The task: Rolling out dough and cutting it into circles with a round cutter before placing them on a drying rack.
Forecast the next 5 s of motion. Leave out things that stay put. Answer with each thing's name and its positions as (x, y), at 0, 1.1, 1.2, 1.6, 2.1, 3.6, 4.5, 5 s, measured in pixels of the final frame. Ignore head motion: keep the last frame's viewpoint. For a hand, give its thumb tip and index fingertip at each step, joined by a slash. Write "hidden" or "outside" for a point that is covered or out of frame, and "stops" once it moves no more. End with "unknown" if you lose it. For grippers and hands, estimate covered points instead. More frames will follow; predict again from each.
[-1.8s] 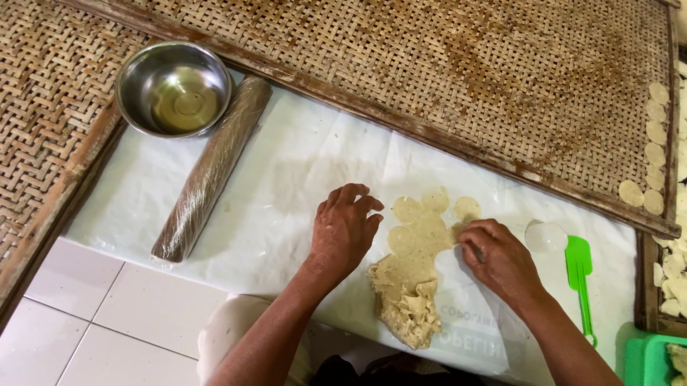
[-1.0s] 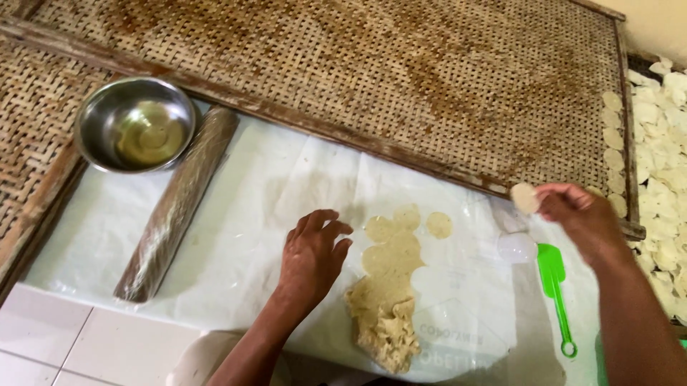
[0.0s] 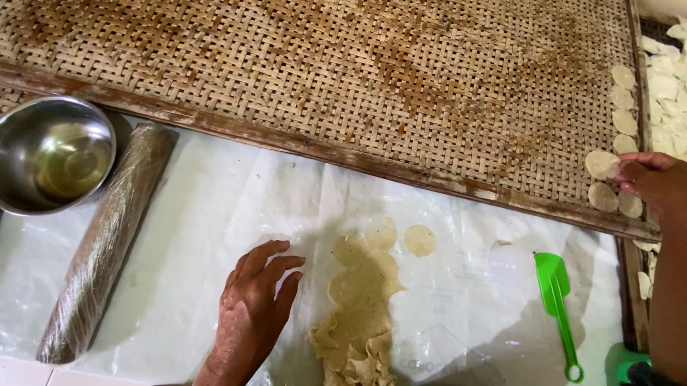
round dough disc: (419, 240) (419, 240) (419, 240) (419, 240) (417, 241) (606, 134) (606, 140) (599, 138)
left hand: (297, 278)/(299, 259) (297, 275)/(299, 258) (296, 274)/(296, 259) (309, 281)/(296, 277) (301, 276)/(300, 263) (293, 273)/(295, 251) stops
right hand: (624, 161)/(621, 161) (627, 174)/(620, 174) (615, 179)/(612, 178) (507, 229)/(509, 218) (419, 265)/(427, 252) (624, 130)/(623, 134) (620, 143)/(627, 145) unknown

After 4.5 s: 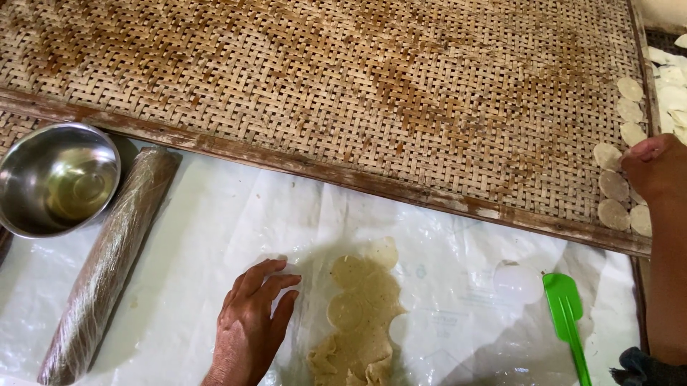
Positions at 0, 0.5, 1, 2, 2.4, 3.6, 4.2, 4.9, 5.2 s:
round dough disc: (608, 157) (593, 154) stops
lump of dough: (352, 360) (352, 360) (352, 360) (352, 360) (352, 360) (352, 360) (352, 360) (363, 376) (365, 373)
left hand: (291, 299)/(295, 276) (293, 296)/(294, 276) (305, 299)/(290, 295) (296, 294)/(296, 275) (295, 295)/(296, 274) (296, 298)/(292, 289) (303, 290)/(295, 289) (300, 291)/(299, 283) (300, 292)/(300, 282)

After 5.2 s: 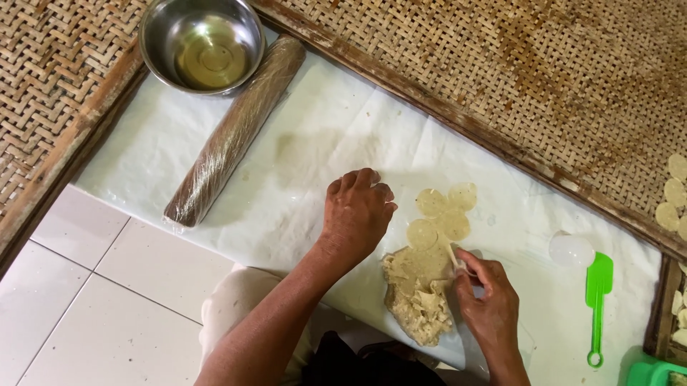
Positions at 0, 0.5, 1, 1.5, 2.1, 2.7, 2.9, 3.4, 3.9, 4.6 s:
round dough disc: (453, 223) (453, 223) (453, 223) (453, 223) (452, 224) (453, 219) (460, 214) (526, 208) (645, 148) (684, 134)
left hand: (390, 206)/(387, 198) (390, 207)/(387, 197) (390, 209)/(388, 200) (390, 211)/(387, 200) (389, 210)/(387, 199) (389, 210)/(387, 199) (388, 210)/(387, 199) (391, 212)/(393, 201) (393, 195)/(398, 183) (366, 185)/(365, 175)
right hand: (458, 273)/(460, 249) (450, 285)/(458, 275) (451, 324)/(447, 304) (461, 310)/(462, 291) (453, 248)/(462, 226) (466, 224)/(466, 215) (476, 217)/(473, 204) (557, 205)/(540, 194) (670, 150)/(660, 138) outside

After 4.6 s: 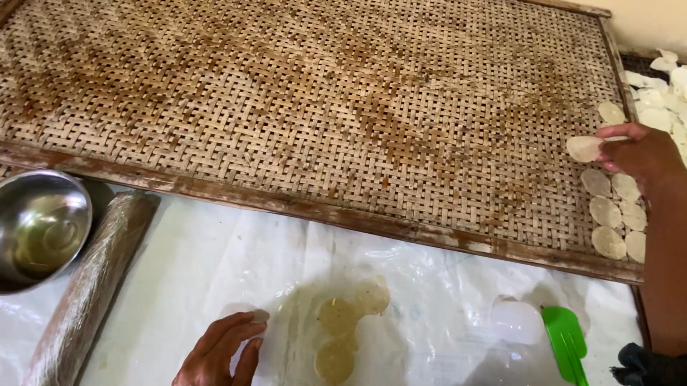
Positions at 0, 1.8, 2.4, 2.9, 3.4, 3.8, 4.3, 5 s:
round dough disc: (334, 361) (334, 361) (327, 356) (319, 346) (388, 244) (502, 132) (559, 114) (574, 111)
left hand: (260, 339)/(259, 325) (258, 327)/(251, 324) (249, 337)/(251, 320) (251, 334)/(253, 319) (250, 339)/(251, 322) (247, 321)/(247, 304) (227, 310)/(220, 294) (206, 302)/(206, 289)

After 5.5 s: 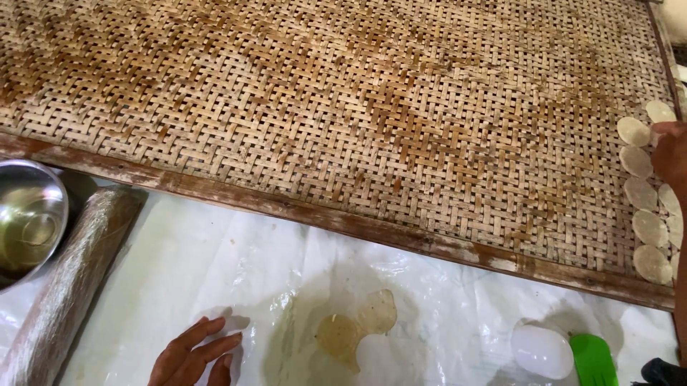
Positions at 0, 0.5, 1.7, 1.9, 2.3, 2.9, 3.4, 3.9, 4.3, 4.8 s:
small dough scrap: (352, 363) (352, 363) (368, 355) (374, 346) (374, 360) (354, 358) hidden hidden hidden hidden
left hand: (220, 352)/(213, 333) (258, 383)/(242, 381) (250, 379)/(257, 354) (253, 381)/(259, 354) (256, 381)/(260, 352) (257, 381)/(259, 353) (257, 383)/(258, 354) (265, 378)/(266, 350) stops

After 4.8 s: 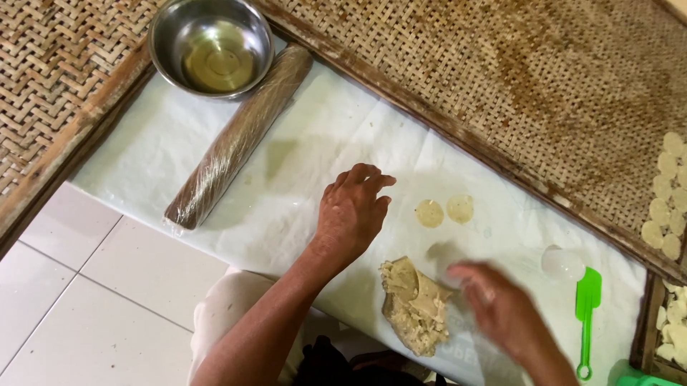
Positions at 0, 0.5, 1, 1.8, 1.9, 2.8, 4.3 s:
left hand: (383, 202)/(388, 183) (384, 202)/(388, 183) (385, 202)/(389, 183) (374, 205)/(388, 185) (373, 205)/(388, 184) (374, 207)/(387, 187) (384, 212)/(382, 202)
right hand: (463, 286)/(452, 270) (491, 215)/(488, 196) (485, 215)/(475, 193) (468, 195)/(467, 167) (466, 195)/(466, 169) (478, 197)/(474, 182) (452, 227)/(459, 217)

